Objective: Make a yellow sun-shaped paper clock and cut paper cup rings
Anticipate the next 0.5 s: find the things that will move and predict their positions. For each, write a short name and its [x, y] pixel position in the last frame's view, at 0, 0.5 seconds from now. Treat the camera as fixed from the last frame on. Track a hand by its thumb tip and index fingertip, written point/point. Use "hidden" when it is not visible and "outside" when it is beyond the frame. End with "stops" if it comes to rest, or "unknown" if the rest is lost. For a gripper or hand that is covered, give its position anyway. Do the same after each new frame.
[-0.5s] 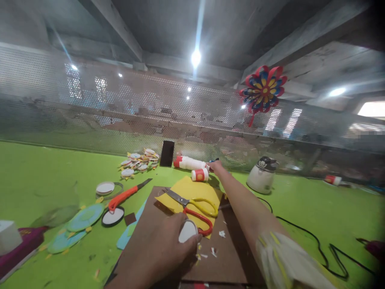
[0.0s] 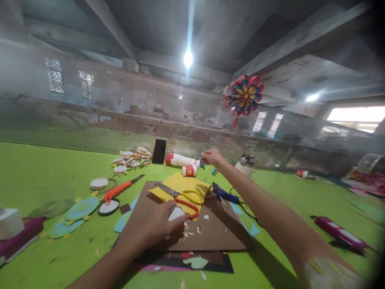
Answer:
left hand: [184, 214]/[175, 216] [183, 210]/[174, 208]

